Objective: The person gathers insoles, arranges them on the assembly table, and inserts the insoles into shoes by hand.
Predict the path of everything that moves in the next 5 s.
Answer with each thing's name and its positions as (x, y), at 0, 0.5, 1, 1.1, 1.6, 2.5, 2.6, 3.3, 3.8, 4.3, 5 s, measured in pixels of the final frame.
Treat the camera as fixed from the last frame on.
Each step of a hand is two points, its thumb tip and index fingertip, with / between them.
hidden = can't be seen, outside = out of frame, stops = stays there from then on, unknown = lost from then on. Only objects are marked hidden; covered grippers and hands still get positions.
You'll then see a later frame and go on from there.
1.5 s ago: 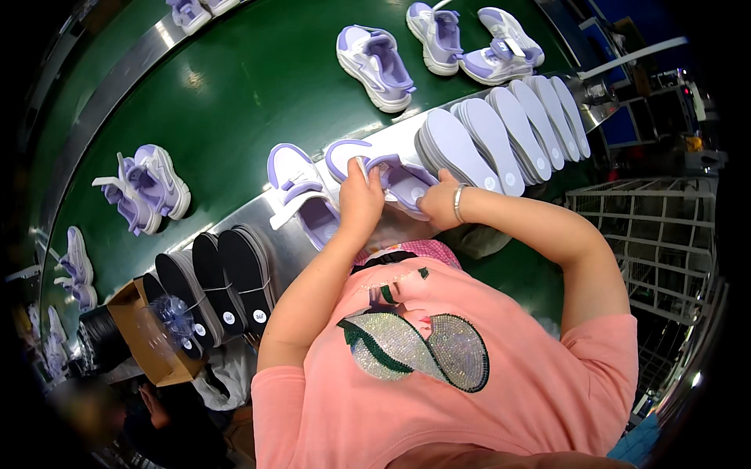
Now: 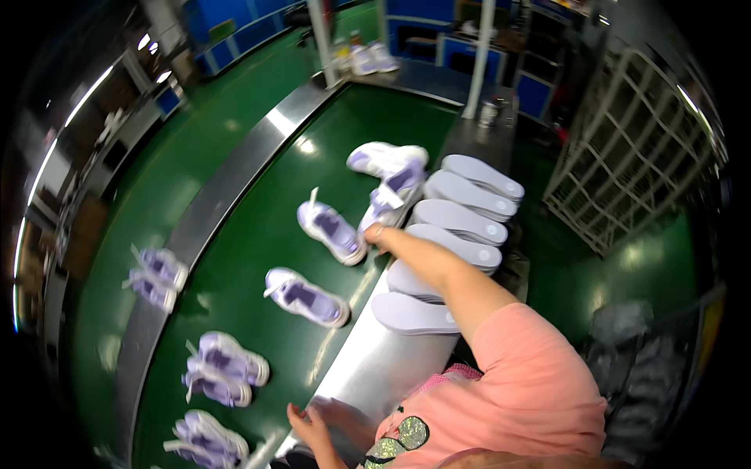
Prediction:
white and purple sneaker: (307, 298) (307, 298) (307, 298) (307, 298) (307, 298) (307, 298) (307, 298) (307, 298) (307, 298) (307, 298) (259, 368)
left hand: (316, 402)/(298, 395) outside outside/(396, 468) (408, 468)/(406, 465) (435, 444)/(434, 444) outside outside outside outside outside (294, 380)/(272, 370)
right hand: (397, 232)/(391, 226) (371, 238)/(366, 236) (344, 342)/(344, 340) (338, 355)/(339, 353) (354, 375)/(355, 375) (422, 401)/(422, 402) (422, 402)/(423, 404) (471, 441)/(469, 444) (497, 467)/(495, 463) outside (333, 350)/(319, 331)

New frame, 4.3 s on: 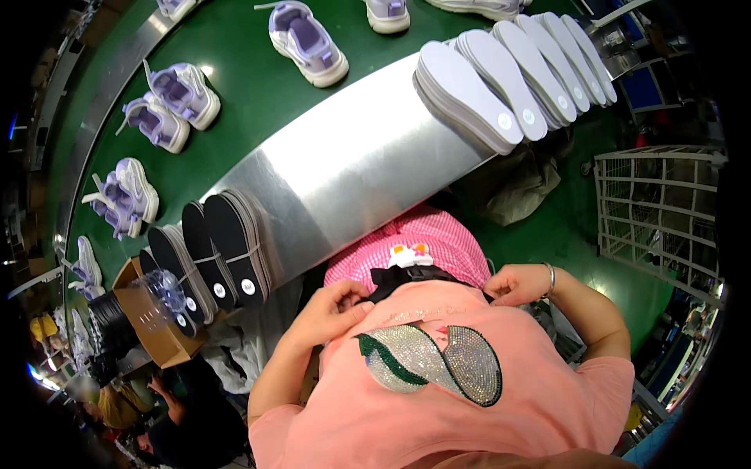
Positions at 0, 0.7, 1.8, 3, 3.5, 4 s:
white and purple sneaker: (307, 43) (302, 40) (291, 52) stops
left hand: (368, 307)/(365, 295) (327, 83)/(306, 61) (310, 343)/(316, 344) (410, 267)/(393, 245) (395, 284)/(377, 261) (417, 261)/(409, 251)
right hand: (491, 309)/(502, 303) (409, 48)/(403, 24) (492, 356)/(483, 345) (518, 293)/(515, 270) (510, 333)/(503, 329) (497, 258)/(499, 271)

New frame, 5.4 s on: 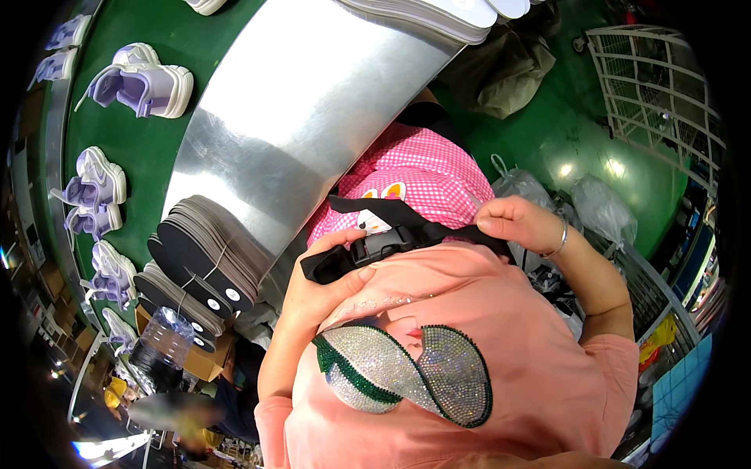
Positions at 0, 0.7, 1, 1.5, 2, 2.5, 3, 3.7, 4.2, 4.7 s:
white and purple sneaker: (141, 84) (141, 84) (141, 84) (136, 89) (213, 93) (250, 108) stops
white and purple sneaker: (205, 5) (205, 5) (205, 5) outside (294, 42) (315, 51) stops
left hand: (375, 275)/(362, 236) (244, 190)/(258, 176) (188, 93)/(148, 110) (172, 88)/(158, 87) (291, 125)/(255, 109) (360, 280)/(358, 243) (320, 237)/(316, 215) (343, 266)/(336, 236) (345, 272)/(336, 263) (348, 280)/(339, 264)
right hand: (481, 225)/(478, 237) (501, 172)/(486, 160) (353, 26)/(328, 10) (237, 10)/outside (409, 46)/(368, 31) (411, 208)/(409, 197) (431, 156)/(412, 159) (400, 200)/(401, 195) (390, 271)/(374, 240) (394, 271)/(381, 245)

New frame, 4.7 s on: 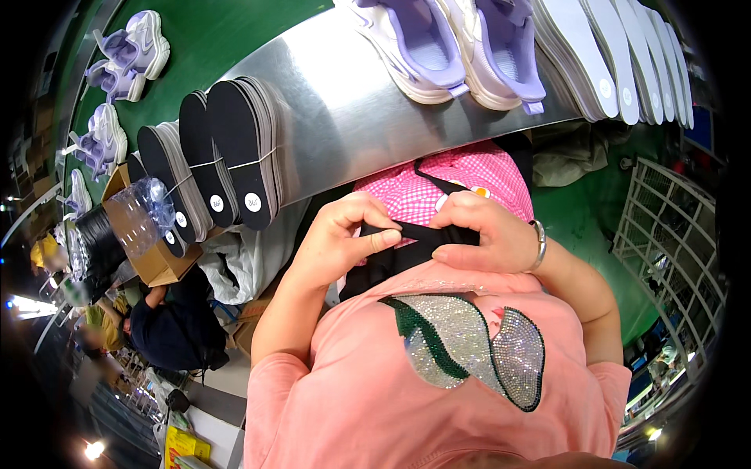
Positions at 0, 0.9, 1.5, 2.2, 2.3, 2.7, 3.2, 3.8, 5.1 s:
left hand: (395, 248)/(395, 230) (401, 280)/(398, 249) (393, 282)/(397, 255) (362, 285)/(356, 281) (356, 276)/(351, 277) (372, 264)/(367, 240) (395, 262)/(391, 238) (385, 277)/(378, 251) (373, 235)/(367, 232)
right hand: (443, 259)/(439, 232) (425, 234)/(423, 222) (446, 223)/(440, 216) (452, 205)/(446, 201) (453, 199)/(446, 198) (456, 188)/(451, 189) (452, 198)/(444, 196) (465, 228)/(454, 192) (452, 260)/(440, 227)

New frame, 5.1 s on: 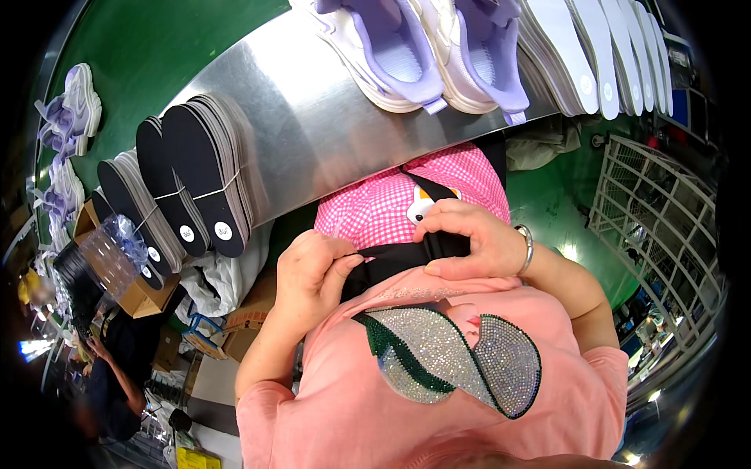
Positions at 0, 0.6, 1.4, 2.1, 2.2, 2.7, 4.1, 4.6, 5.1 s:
left hand: (353, 256)/(348, 254) (329, 285)/(295, 228) (351, 248)/(364, 228) (310, 296)/(313, 283) (319, 312)/(325, 304) (310, 332)/(321, 330) (370, 304)/(358, 263) (366, 257)/(351, 211) (370, 257)/(374, 245)
right hand: (436, 274)/(421, 241) (518, 241)/(512, 227) (430, 266)/(416, 235) (514, 254)/(513, 246) (493, 295)/(493, 281) (525, 337)/(510, 333) (395, 225)/(368, 186) (442, 217)/(412, 196) (432, 237)/(406, 214)

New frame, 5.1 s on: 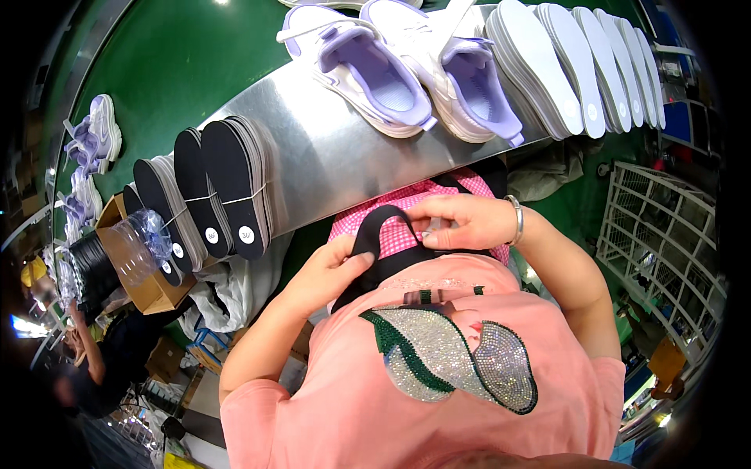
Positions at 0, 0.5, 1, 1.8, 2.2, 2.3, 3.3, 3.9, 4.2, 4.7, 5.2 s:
white and purple sneaker: (358, 73) (358, 73) (358, 73) (358, 73) (358, 73) (358, 73) (358, 73) (345, 73) (374, 82) stops
left hand: (377, 265)/(381, 256) (398, 238)/(417, 189) (352, 241)/(362, 225) (400, 265)/(395, 238) (409, 252)/(415, 232) (405, 245)/(406, 221) (382, 259)/(379, 254) (349, 82)/(316, 61) (323, 100)/(308, 67) outside outside
right hand: (431, 246)/(409, 227) (465, 257)/(446, 238) (489, 223)/(475, 200) (417, 257)/(411, 244) (398, 245)/(403, 243) (396, 238)/(403, 235) (423, 230)/(428, 223) (491, 25)/(480, 9) outside outside (542, 56)/(551, 45)

